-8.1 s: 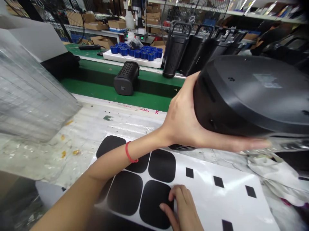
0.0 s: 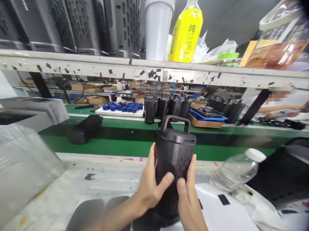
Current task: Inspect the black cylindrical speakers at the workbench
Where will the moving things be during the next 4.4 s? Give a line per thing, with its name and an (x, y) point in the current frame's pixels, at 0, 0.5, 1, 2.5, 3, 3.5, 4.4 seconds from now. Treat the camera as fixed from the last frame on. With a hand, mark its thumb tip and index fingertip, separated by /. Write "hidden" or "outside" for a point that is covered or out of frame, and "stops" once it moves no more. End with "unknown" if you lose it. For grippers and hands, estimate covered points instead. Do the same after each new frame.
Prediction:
black cylindrical speaker with handle: (173, 172) (173, 182) (173, 186) (177, 180) (180, 173) (181, 168) (169, 172)
left hand: (169, 173)/(154, 144) (157, 168)/(173, 157) (150, 165)/(172, 177) unknown
right hand: (180, 171)/(194, 156) (183, 192)/(198, 161) (203, 156)/(196, 133) (195, 174)/(204, 130) unknown

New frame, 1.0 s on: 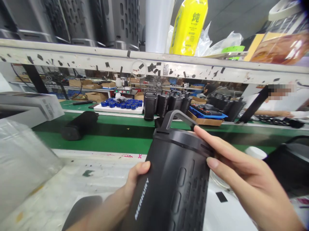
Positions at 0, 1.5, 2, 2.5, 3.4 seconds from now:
black cylindrical speaker with handle: (171, 186) (177, 182) (179, 172) (180, 167) (168, 170)
right hand: (203, 155)/(197, 131) (196, 176)/(206, 127) unknown

